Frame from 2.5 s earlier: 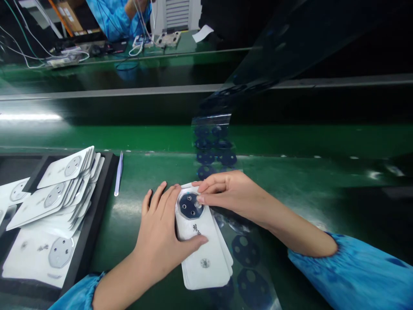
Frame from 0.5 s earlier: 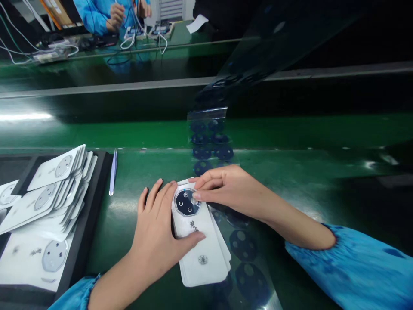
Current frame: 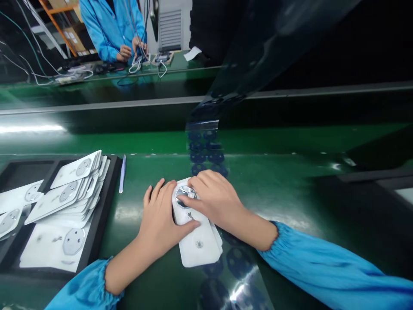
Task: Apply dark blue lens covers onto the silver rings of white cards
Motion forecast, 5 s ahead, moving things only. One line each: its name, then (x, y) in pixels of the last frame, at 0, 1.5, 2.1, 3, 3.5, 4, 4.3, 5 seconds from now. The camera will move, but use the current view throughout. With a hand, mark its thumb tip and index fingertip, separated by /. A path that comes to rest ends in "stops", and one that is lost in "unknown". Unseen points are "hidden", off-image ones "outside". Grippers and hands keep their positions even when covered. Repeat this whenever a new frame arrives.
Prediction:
white card with silver ring: (194, 229) (300, 190) (296, 196) stops
dark blue round lens cover: (186, 195) (291, 166) (289, 176) stops
left hand: (193, 220)/(178, 185) (189, 221)/(187, 198) (191, 234)/(206, 214) (222, 279)/(218, 235) (220, 271)/(217, 234) (224, 277)/(219, 234) (224, 276)/(220, 234) (224, 278)/(224, 239)
right hand: (182, 194)/(194, 193) (309, 160)/(296, 148) (202, 214)/(192, 190) (219, 201)/(212, 195) (224, 206)/(214, 201) (233, 234)/(234, 233) (239, 260)/(233, 242) (228, 259)/(238, 264)

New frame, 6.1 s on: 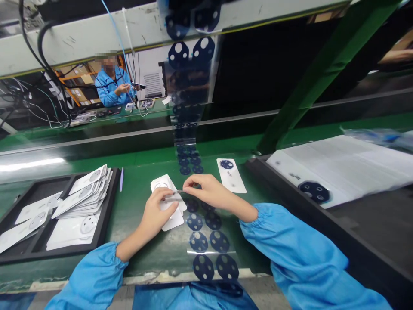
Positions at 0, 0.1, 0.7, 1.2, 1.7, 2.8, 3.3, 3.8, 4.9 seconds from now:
white card with silver ring: (166, 205) (166, 205) (165, 220) (163, 224) (164, 224) (163, 220) (162, 218) (162, 218) (151, 216)
dark blue round lens cover: (177, 192) (180, 186) (181, 193) (173, 210) (171, 209) (173, 209) (173, 209) (176, 212) (155, 199)
left hand: (174, 201)/(171, 194) (168, 196)/(161, 183) (176, 240)/(182, 223) (171, 242)/(177, 237) (172, 243)/(178, 238) (172, 241)/(178, 236) (172, 241)/(179, 235) (172, 242)/(178, 235) (187, 276)/(195, 263)
right hand: (185, 188)/(185, 191) (186, 184)/(187, 186) (185, 190)/(184, 176) (176, 209)/(185, 210) (177, 210)/(186, 212) (178, 210)/(185, 212) (178, 210)/(185, 212) (182, 213)/(185, 212) (203, 251)/(189, 242)

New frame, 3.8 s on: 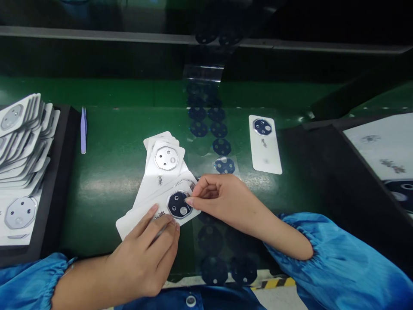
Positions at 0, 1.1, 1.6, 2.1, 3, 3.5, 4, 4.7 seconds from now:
white card with silver ring: (156, 215) (135, 215) stops
dark blue round lens cover: (180, 204) (143, 179) stops
clear film strip of dark blue lens covers: (207, 119) (224, 123) (232, 128) (231, 131) (298, 159) (214, 119) hidden (350, 184)
left hand: (170, 244)/(179, 232) (191, 289)/(204, 276) (184, 279)/(202, 261) unknown
right hand: (187, 200)/(194, 202) (218, 262)/(201, 256) (196, 250)/(186, 234) (188, 243)/(175, 226) (201, 239)/(199, 201) (279, 109)/(292, 93) unknown

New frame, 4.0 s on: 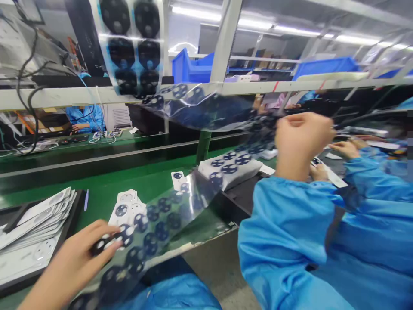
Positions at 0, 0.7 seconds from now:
clear film strip of dark blue lens covers: (236, 159) (198, 186)
left hand: (133, 239)/(134, 230) (155, 259)/(150, 229)
right hand: (283, 123)/(280, 119) (148, 217)/(140, 216)

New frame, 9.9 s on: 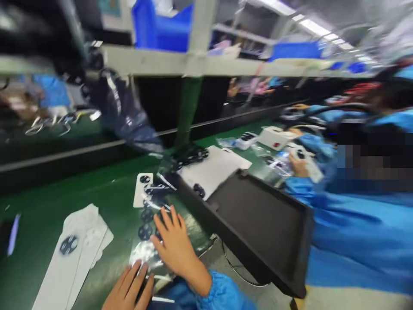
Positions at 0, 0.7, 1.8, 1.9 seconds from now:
clear film strip of dark blue lens covers: (157, 198) (138, 202) (135, 203) (135, 205)
left hand: outside/(155, 281) (142, 285)/(137, 269) (136, 288)/(127, 273) (137, 287)/(128, 274)
right hand: (153, 238)/(155, 216) (134, 257)/(120, 242) (123, 245)/(119, 247) (123, 246)/(118, 248)

